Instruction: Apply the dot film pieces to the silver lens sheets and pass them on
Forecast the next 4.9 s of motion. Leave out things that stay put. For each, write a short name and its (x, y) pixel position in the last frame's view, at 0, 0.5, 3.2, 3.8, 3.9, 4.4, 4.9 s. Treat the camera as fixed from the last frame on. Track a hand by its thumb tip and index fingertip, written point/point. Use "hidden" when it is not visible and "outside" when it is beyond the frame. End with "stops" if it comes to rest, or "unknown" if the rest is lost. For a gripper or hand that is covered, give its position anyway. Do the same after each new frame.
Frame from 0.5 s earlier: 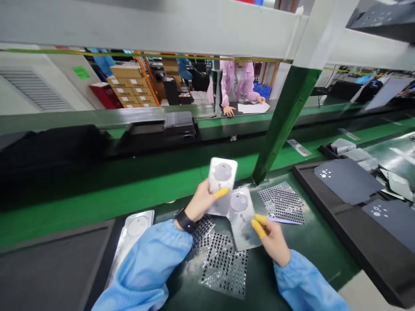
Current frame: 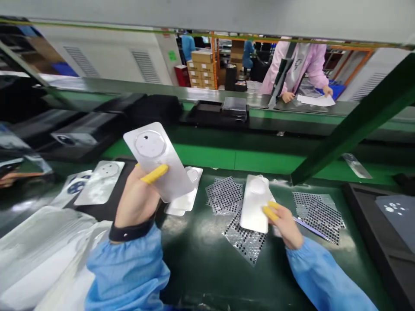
silver lens sheet: (159, 162) (156, 218) (222, 227) (226, 226) (225, 225) (220, 226) (221, 228)
silver lens sheet: (255, 203) (263, 196) stops
clear film with black dots: (246, 237) (251, 227) (239, 219) (235, 226) (235, 226) (223, 213) (223, 213)
left hand: (179, 161)/(171, 156) (162, 216)/(150, 198) (226, 230)/(224, 214) (230, 218)/(227, 204) (227, 216)/(225, 204) (220, 221)/(222, 216) (220, 220)/(226, 213)
right hand: (259, 206)/(257, 205) (222, 248)/(220, 233) (248, 231)/(244, 231) (234, 215)/(229, 208) (234, 215)/(229, 208) (226, 221)/(222, 218) (231, 227)/(222, 220)

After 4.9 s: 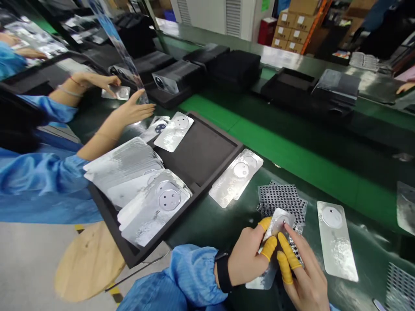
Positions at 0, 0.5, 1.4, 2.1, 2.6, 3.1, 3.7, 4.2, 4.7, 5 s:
silver lens sheet: (271, 249) (269, 246) hidden (278, 282) (272, 271) (269, 263) (236, 247) (264, 279) (263, 279) (273, 293)
clear film with black dots: (293, 249) (293, 249) (308, 263) (306, 245) (302, 250) (299, 253) (297, 268) (306, 268) stops
left hand: (273, 239)/(280, 231) (263, 245)/(270, 238) unknown
right hand: (285, 259)/(276, 242) (274, 252)/(276, 232) (293, 274)/(292, 257) (315, 271)/(309, 256) unknown

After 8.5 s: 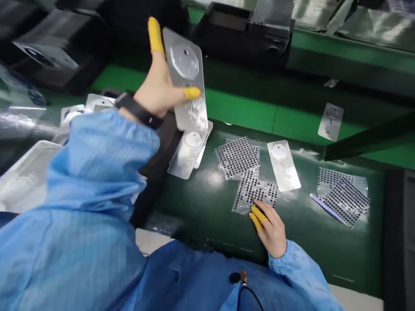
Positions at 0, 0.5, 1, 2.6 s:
silver lens sheet: hidden (226, 224) (227, 221) (183, 199)
clear film with black dots: (255, 194) (250, 202) (240, 201) (230, 202)
left hand: (208, 86)/(175, 26) (239, 215)/(240, 212) (229, 217)/(236, 212) (187, 200)/(170, 171)
right hand: (253, 213)/(248, 207) (250, 227)/(246, 223) (234, 211)/(227, 208) (229, 213)/(225, 195)

